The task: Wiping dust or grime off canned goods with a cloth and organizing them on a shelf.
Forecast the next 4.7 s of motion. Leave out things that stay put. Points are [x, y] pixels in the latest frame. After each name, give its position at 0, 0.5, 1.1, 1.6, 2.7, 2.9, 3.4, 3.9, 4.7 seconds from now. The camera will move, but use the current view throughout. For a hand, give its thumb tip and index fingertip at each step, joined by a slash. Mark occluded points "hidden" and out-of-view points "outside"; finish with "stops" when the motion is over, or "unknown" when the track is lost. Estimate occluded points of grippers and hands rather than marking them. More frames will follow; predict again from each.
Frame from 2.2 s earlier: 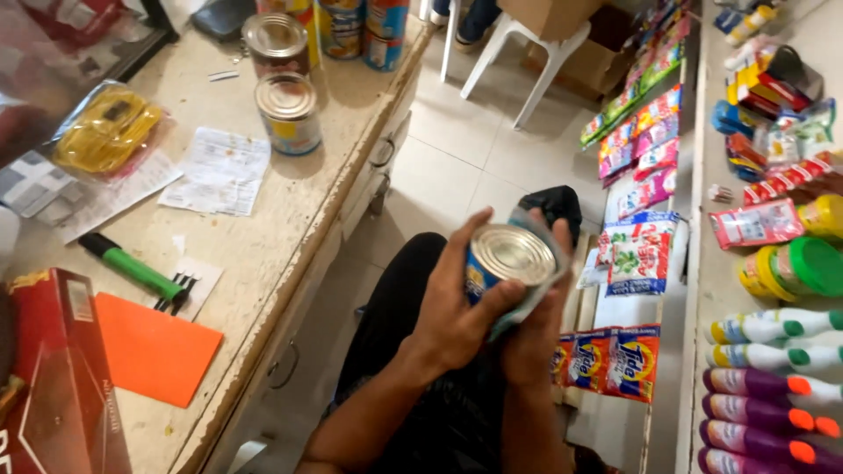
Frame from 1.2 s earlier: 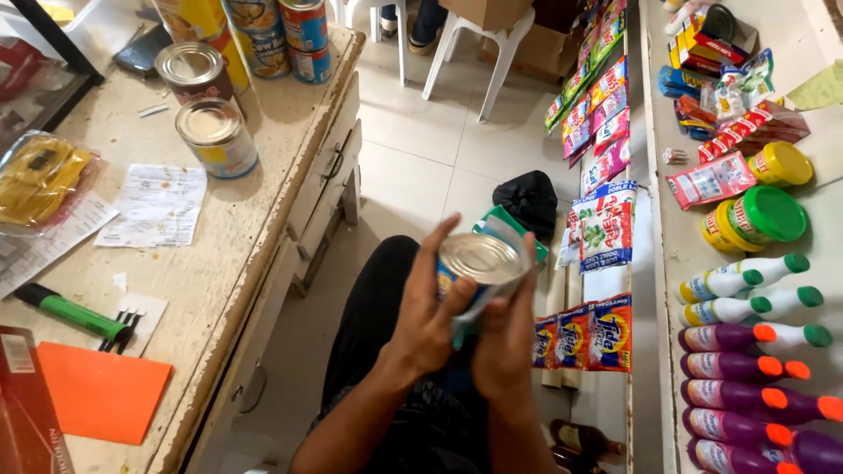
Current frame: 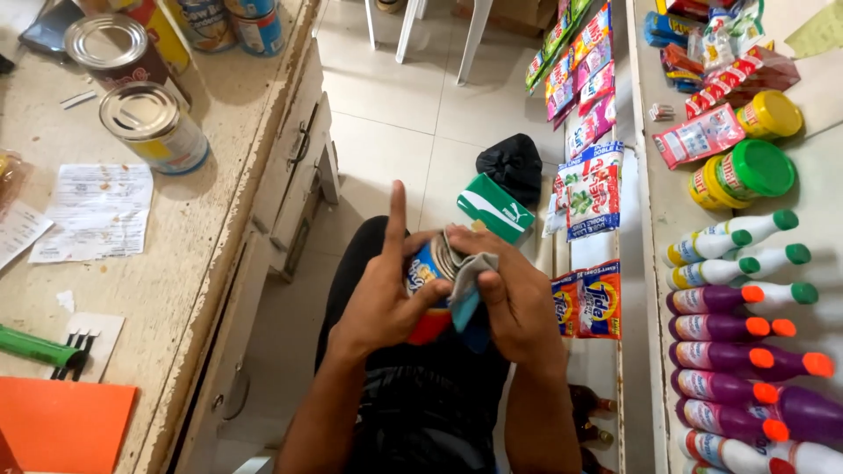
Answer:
blue and red labeled tin can: [433, 279] [435, 271] [451, 273] [433, 248] [431, 278] [437, 274] [438, 281] [450, 298] [443, 271]
gray and teal cloth: [470, 287] [466, 268] [490, 287] [440, 278] [441, 283] [459, 277] [465, 278] [466, 293] [474, 284]
left hand: [456, 283]/[395, 189] [453, 272]/[401, 187] [448, 252]/[401, 183] [410, 247]/[414, 198] [448, 281]/[406, 199] [454, 283]/[399, 202] [454, 287]/[412, 207] [455, 294]/[430, 212] [451, 289]/[400, 207]
right hand: [483, 279]/[449, 239] [487, 284]/[456, 222] [502, 319]/[500, 242] [450, 296]/[482, 226] [447, 291]/[454, 236] [456, 293]/[482, 232] [453, 301]/[486, 230] [443, 317]/[481, 235] [455, 320]/[494, 248]

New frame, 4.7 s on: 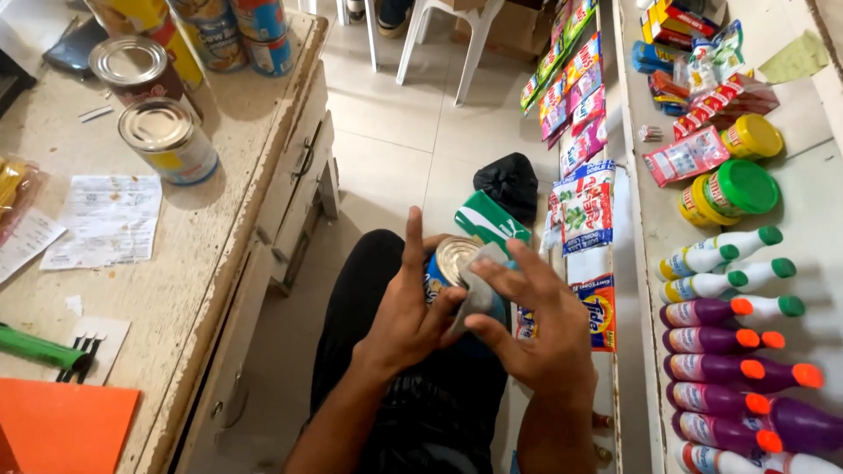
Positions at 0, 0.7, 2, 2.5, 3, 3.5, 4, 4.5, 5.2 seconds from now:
blue and red labeled tin can: [453, 274] [455, 292] [437, 240] [450, 253] [407, 246] [371, 279] [170, 337] [73, 402] [249, 289]
gray and teal cloth: [483, 287] [477, 297] [467, 258] [476, 292] [428, 273] [406, 297] [219, 326] [121, 406] [291, 316]
left hand: [461, 291]/[413, 212] [469, 311]/[419, 225] [435, 268]/[369, 185] [429, 277]/[403, 191] [394, 282]/[369, 191] [330, 299]/[326, 207] [199, 355]/[122, 268] [63, 430]/[32, 370] [206, 312]/[220, 245]
right hand: [464, 322]/[504, 253] [483, 282]/[490, 227] [455, 301]/[484, 262] [457, 300]/[497, 229] [410, 285]/[492, 203] [414, 308]/[436, 208] [222, 339]/[218, 227] [61, 404]/[75, 298] [278, 332]/[317, 227]

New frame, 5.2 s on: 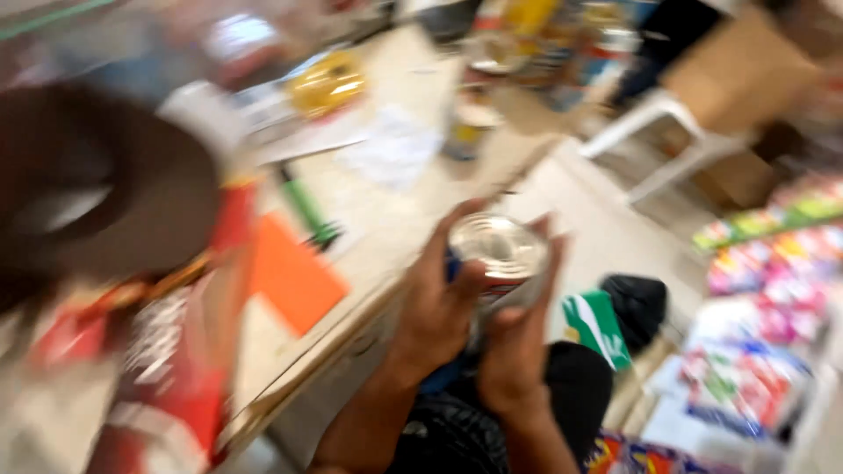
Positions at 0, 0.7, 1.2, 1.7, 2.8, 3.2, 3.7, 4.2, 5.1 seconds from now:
blue and red labeled tin can: [494, 261] [655, 298] [651, 295] [639, 288] [633, 324] [653, 341] [649, 356] [654, 355] [657, 355]
gray and teal cloth: [507, 303] [632, 340] [641, 335] [628, 329] [603, 349] [613, 366] [624, 377] hidden hidden
left hand: [485, 268]/[479, 205] [676, 311]/[656, 248] [661, 291]/[646, 244] [652, 282]/[644, 238] [627, 299]/[650, 262] [621, 357]/[644, 281] [620, 297]/[628, 347] [606, 304]/[627, 313] [628, 341]/[655, 309]
right hand: [514, 317]/[560, 240] [677, 357]/[684, 300] [668, 358]/[680, 307] [621, 327]/[657, 292] [569, 329]/[643, 300] [599, 340]/[710, 323] [603, 363]/[730, 319] [606, 346]/[759, 339] [591, 349]/[707, 318]

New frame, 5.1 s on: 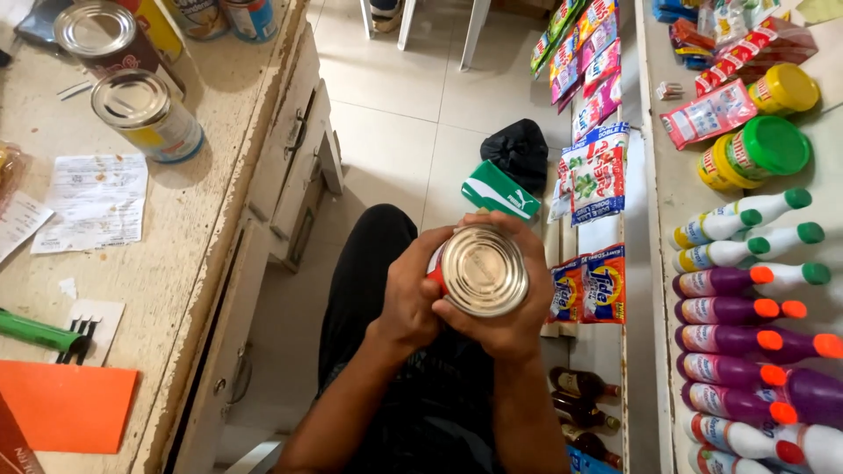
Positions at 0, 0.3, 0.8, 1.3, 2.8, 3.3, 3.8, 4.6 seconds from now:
blue and red labeled tin can: [478, 273] [479, 285] [456, 263] [468, 269] [488, 277] [465, 266] [438, 258] [290, 276]
gray and teal cloth: hidden hidden [456, 320] [472, 318] [498, 316] [490, 297] [469, 293] [323, 303]
left hand: [429, 288]/[465, 228] [438, 318]/[478, 242] [427, 302]/[442, 218] [433, 295]/[461, 232] [469, 293]/[482, 242] [447, 283]/[459, 234] [469, 328]/[423, 207] [285, 311]/[266, 227]
right hand: [426, 306]/[499, 210] [427, 329]/[545, 202] [483, 341]/[524, 202] [525, 291]/[519, 197] [577, 288]/[553, 187] [567, 287]/[530, 177] [532, 271]/[480, 223] [310, 321]/[323, 223]

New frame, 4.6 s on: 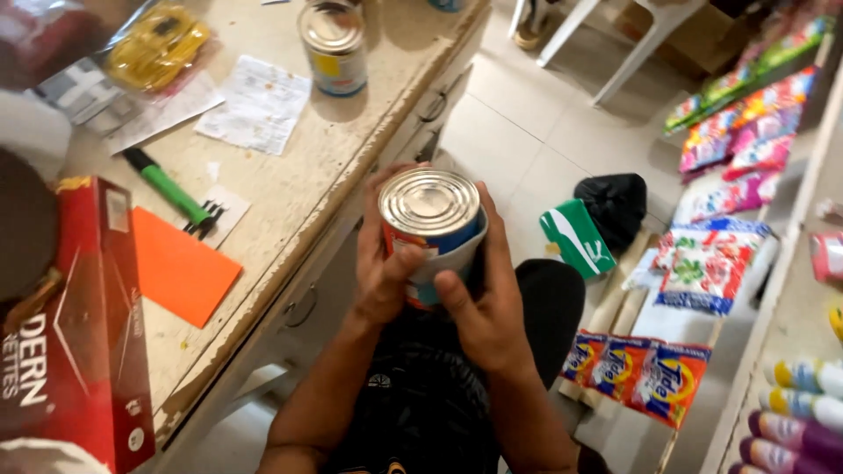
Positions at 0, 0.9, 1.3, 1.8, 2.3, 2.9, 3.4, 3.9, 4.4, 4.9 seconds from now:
blue and red labeled tin can: [431, 224] [381, 184] [355, 177] [356, 173] [372, 158] [414, 153] [391, 180] [378, 218] [424, 239] [426, 252]
gray and teal cloth: [450, 263] [409, 210] [385, 202] [377, 196] [381, 187] [427, 191] [404, 216] [393, 253] [441, 259] [438, 294]
left hand: [424, 256]/[419, 165] [382, 235]/[364, 154] [341, 198]/[325, 144] [377, 220]/[333, 143] [364, 189]/[350, 129] [385, 181]/[377, 112] [327, 209]/[368, 129] [293, 252]/[364, 169] [377, 261]/[419, 180] [396, 264]/[419, 172]
right hand: [437, 276]/[477, 187] [383, 218]/[406, 157] [362, 210]/[380, 128] [362, 207]/[381, 125] [374, 186]/[394, 107] [409, 189]/[447, 103] [383, 231]/[438, 130] [370, 270]/[436, 177] [436, 278]/[476, 175] [438, 307]/[487, 208]

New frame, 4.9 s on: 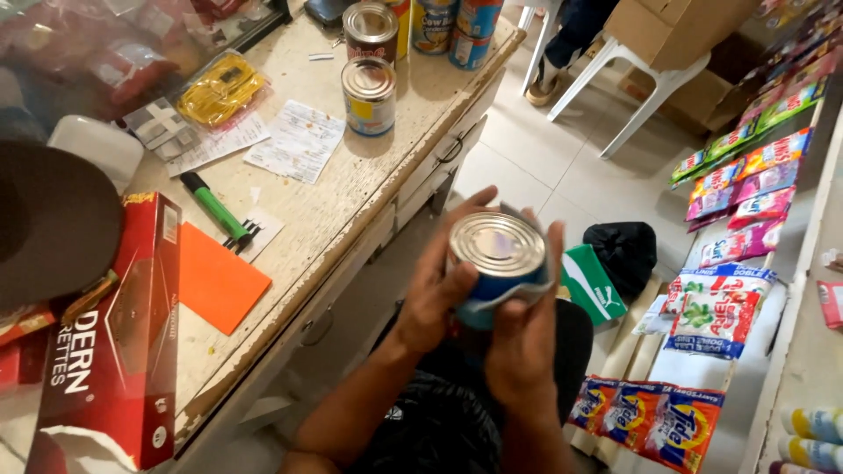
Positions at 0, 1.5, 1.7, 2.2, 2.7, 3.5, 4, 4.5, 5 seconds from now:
blue and red labeled tin can: [497, 261] [497, 273] [483, 267] [504, 265] [505, 268] [492, 278] [491, 274] [501, 257] [546, 286]
gray and teal cloth: [507, 300] [501, 308] [491, 307] [509, 291] [504, 297] [496, 301] [485, 320] [498, 305] [544, 322]
left hand: [476, 265]/[488, 192] [454, 277]/[475, 194] [450, 278]/[471, 192] [465, 265]/[489, 200] [479, 273]/[509, 220] [472, 281]/[484, 232] [470, 283]/[486, 227] [491, 269]/[495, 220] [541, 289]/[550, 243]
right hand: [515, 306]/[551, 226] [531, 311]/[568, 224] [531, 310]/[552, 225] [523, 292]/[569, 220] [491, 299]/[571, 239] [511, 299]/[566, 223] [486, 334]/[556, 263] [503, 312]/[569, 261] [590, 328]/[626, 258]

